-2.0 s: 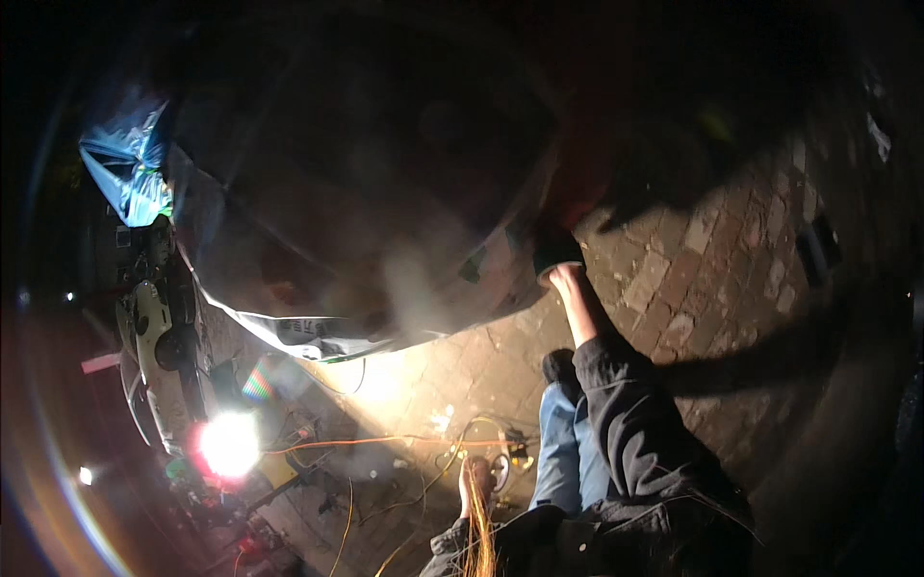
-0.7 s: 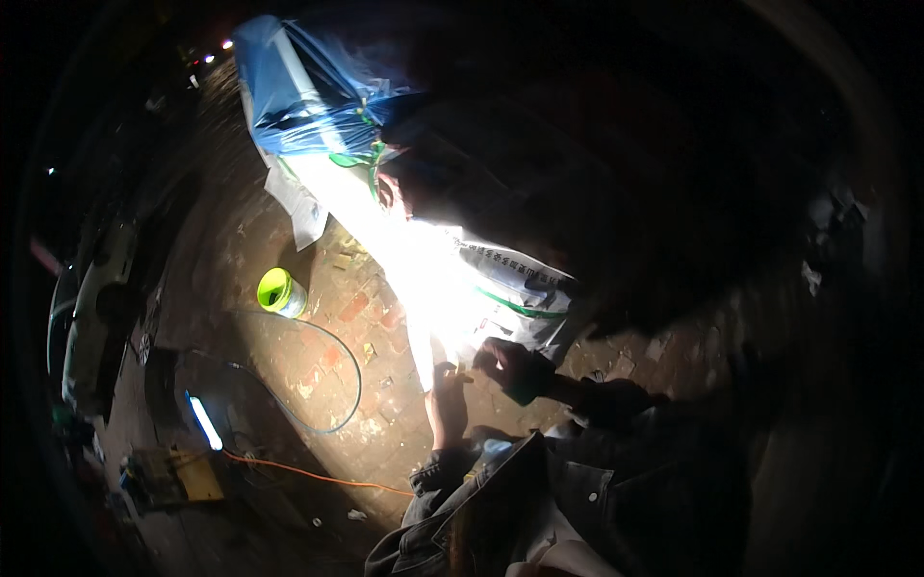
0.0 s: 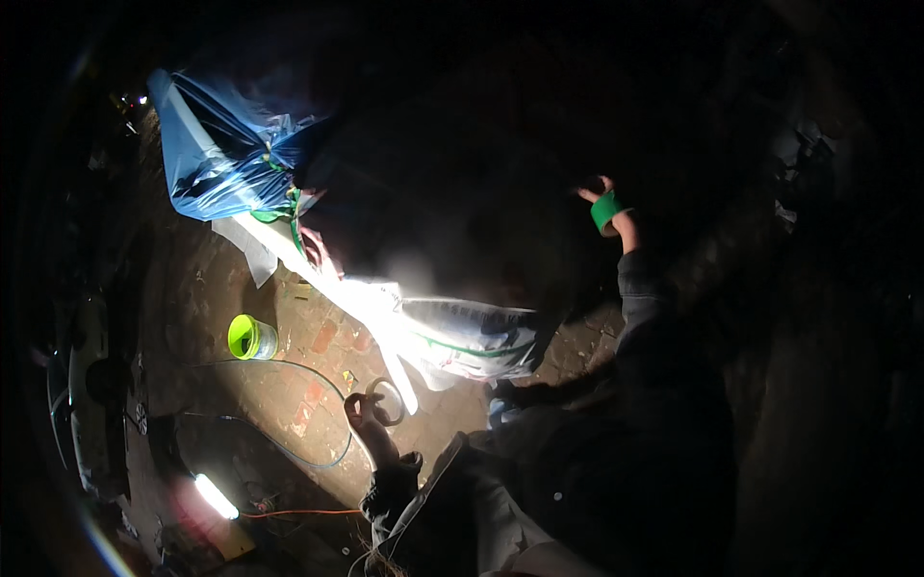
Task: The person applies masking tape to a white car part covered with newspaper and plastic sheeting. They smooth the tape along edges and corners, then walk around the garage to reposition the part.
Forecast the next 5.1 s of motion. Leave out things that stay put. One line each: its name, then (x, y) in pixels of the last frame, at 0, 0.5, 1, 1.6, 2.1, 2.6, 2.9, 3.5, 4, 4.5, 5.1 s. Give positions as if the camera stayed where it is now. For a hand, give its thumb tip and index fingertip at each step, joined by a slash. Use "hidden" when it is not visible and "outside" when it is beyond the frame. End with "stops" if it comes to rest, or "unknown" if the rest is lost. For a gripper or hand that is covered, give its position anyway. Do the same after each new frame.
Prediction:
yellow masking tape roll: (384, 402) (382, 377) (391, 333) (419, 317) (406, 323) (367, 355) (352, 391) (354, 405) (351, 395) (328, 426) (325, 409)
left hand: (367, 398)/(363, 395) (370, 371)/(363, 364) (402, 347)/(379, 317) (439, 334)/(405, 299) (411, 330)/(413, 326) (345, 350)/(350, 351) (328, 385)/(332, 384) (332, 401)/(335, 401) (332, 392)/(334, 390) (322, 428)/(322, 424) (333, 419)/(316, 400)
right hand: (574, 195)/(579, 186) (595, 197)/(596, 189) (590, 185)/(593, 177) (442, 307)/(425, 291) (433, 299)/(434, 298) (421, 146)/(427, 142) (429, 106)/(441, 97) (448, 86)/(456, 71) (440, 127)/(439, 112) (432, 78)/(440, 70) (330, 391)/(325, 384)

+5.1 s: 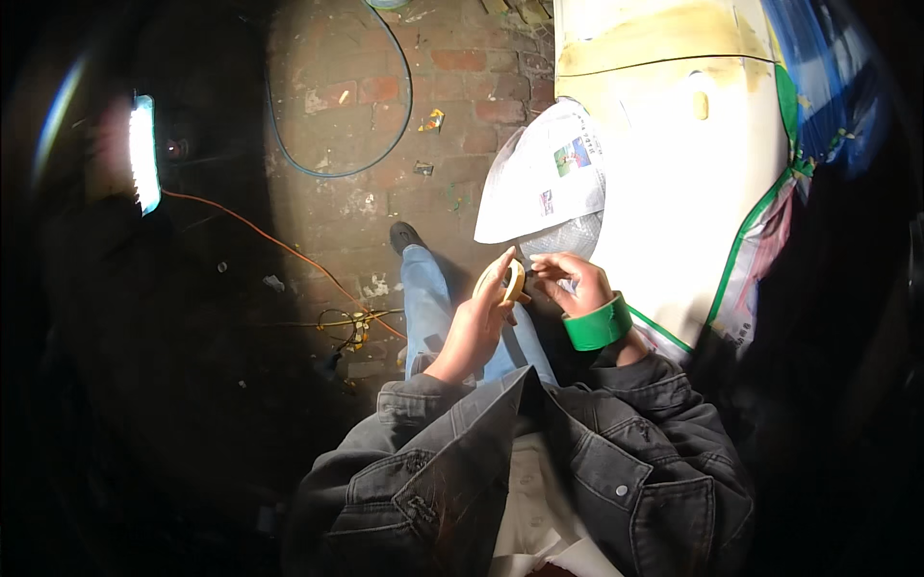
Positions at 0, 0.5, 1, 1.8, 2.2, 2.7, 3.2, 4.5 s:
yellow masking tape roll: (508, 283) (518, 263) (519, 271) (504, 246) (494, 225) (520, 227) (535, 233) (523, 227)
left hand: (506, 307)/(512, 258) (520, 280)/(509, 246) (519, 285)/(512, 260) (510, 239)/(508, 234) (522, 218)/(514, 212) (546, 229)/(536, 216) (568, 231)/(549, 218) (533, 234)/(514, 219)
right hand: (546, 280)/(544, 259) (532, 260)/(529, 258) (531, 270)/(534, 267) (547, 215)/(548, 213) (551, 172)/(555, 173) (569, 225)/(570, 220) (582, 221)/(579, 220) (534, 229)/(527, 217)

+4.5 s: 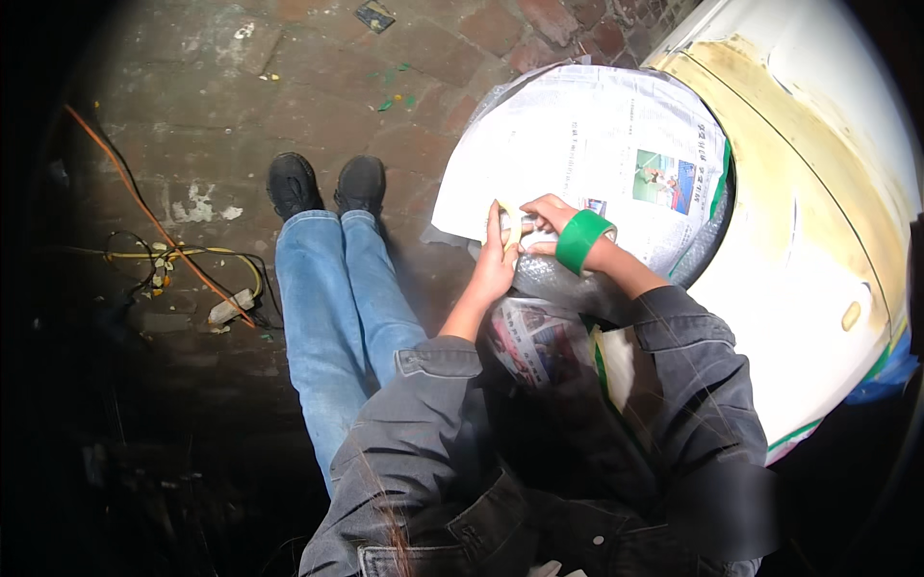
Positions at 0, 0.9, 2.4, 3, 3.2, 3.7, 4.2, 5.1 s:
yellow masking tape roll: (508, 228) (502, 228) (463, 271) (467, 267) (469, 266) (470, 264) (445, 260) (430, 249)
left hand: (516, 245)/(495, 201) (508, 232)/(504, 220) (500, 238)/(486, 250) (509, 255)/(501, 255) (506, 255)/(500, 254) (515, 244)/(495, 249) (489, 254)/(466, 242) (431, 277)/(432, 205)
right hand: (532, 248)/(529, 218) (528, 228)/(534, 217) (515, 240)/(516, 235) (513, 235)/(516, 222) (509, 228)/(511, 217) (527, 212)/(525, 207) (522, 207)/(524, 205) (488, 210)/(491, 187)

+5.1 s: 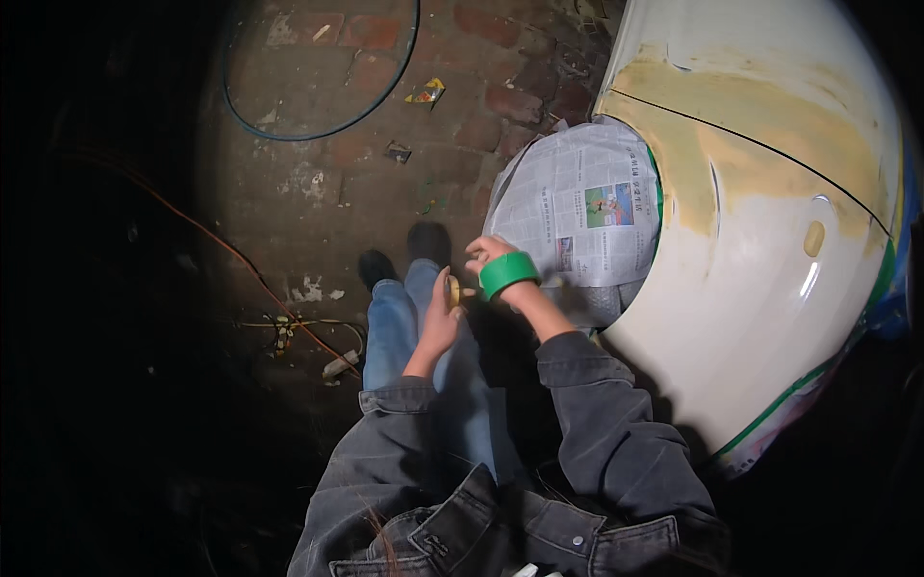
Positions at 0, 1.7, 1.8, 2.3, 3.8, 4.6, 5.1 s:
yellow masking tape roll: (452, 293) (421, 241) (423, 242) (487, 202) hidden hidden hidden
left hand: (456, 309)/(447, 268) (426, 250)/(416, 220) (426, 249)/(416, 219) (495, 240)/(494, 183) unknown
right hand: (471, 264)/(472, 251) (555, 132)/(558, 123) (543, 135)/(545, 124) (523, 199)/(526, 164) unknown

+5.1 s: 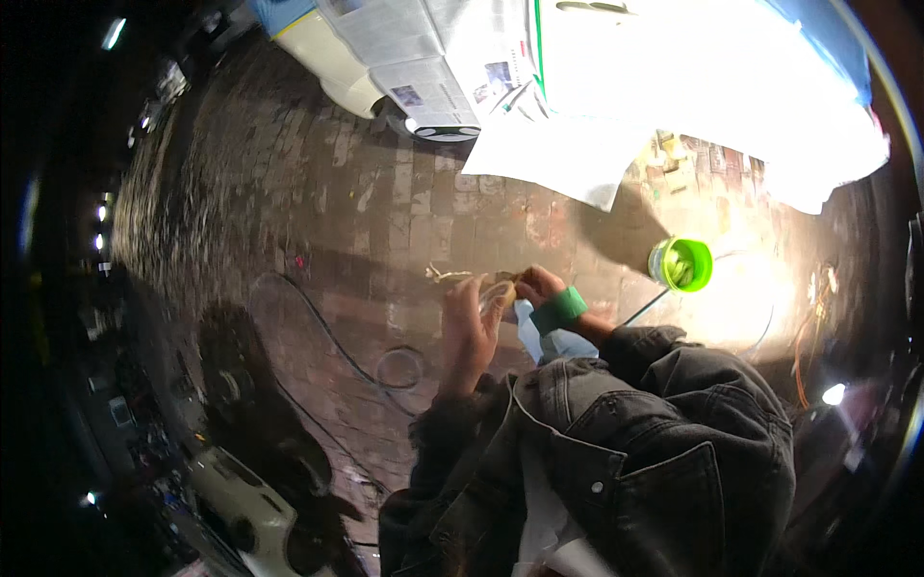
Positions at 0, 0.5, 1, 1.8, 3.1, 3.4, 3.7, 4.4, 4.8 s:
yellow masking tape roll: (498, 297) (459, 208) (462, 163) (470, 131) (479, 127) (498, 127) (534, 121) (535, 95) (541, 94)
left hand: (500, 295)/(490, 276) (463, 212)/(466, 207) (462, 180)/(458, 176) (463, 150)/(467, 147) (470, 133)/(469, 137) (486, 131)/(485, 135) (521, 125)/(525, 128) (526, 100)/(532, 103) (530, 101)/(537, 103)
right hand: (524, 306)/(515, 284) (485, 208)/(492, 208) (467, 201)/(466, 208) (452, 165)/(448, 169) (444, 155)/(438, 157) (457, 154)/(451, 155) (467, 169)/(463, 170) (451, 89)/(448, 92) (481, 117)/(476, 116)

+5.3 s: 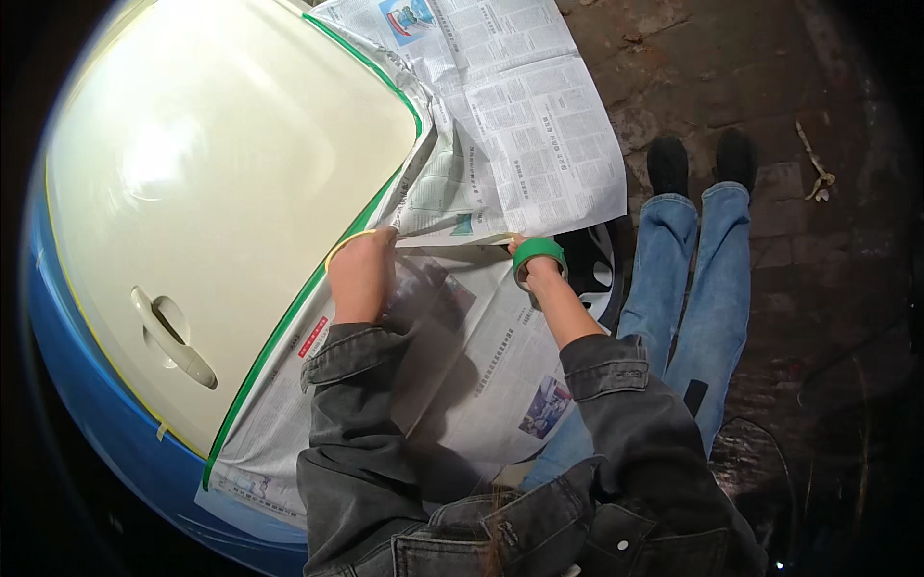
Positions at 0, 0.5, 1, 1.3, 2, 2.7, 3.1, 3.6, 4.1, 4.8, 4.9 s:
yellow masking tape roll: (354, 252) (352, 249) (417, 344) (456, 373) (353, 281) (339, 256) stops
left hand: (390, 243)/(389, 237) (389, 240)/(386, 239) (446, 350)/(442, 344) (494, 394)/(486, 394) (390, 279)/(394, 265) (372, 267)/(388, 249) (377, 268)/(390, 248) stops
right hand: (513, 235)/(515, 238) (515, 240)/(515, 246) (509, 247)/(519, 252) (509, 254)/(515, 257) (504, 243)/(513, 247) (490, 259)/(502, 258) (488, 262)/(499, 260) (489, 255)/(503, 250) (479, 265)/(479, 250) (448, 288)/(432, 256) (440, 286)/(426, 255)

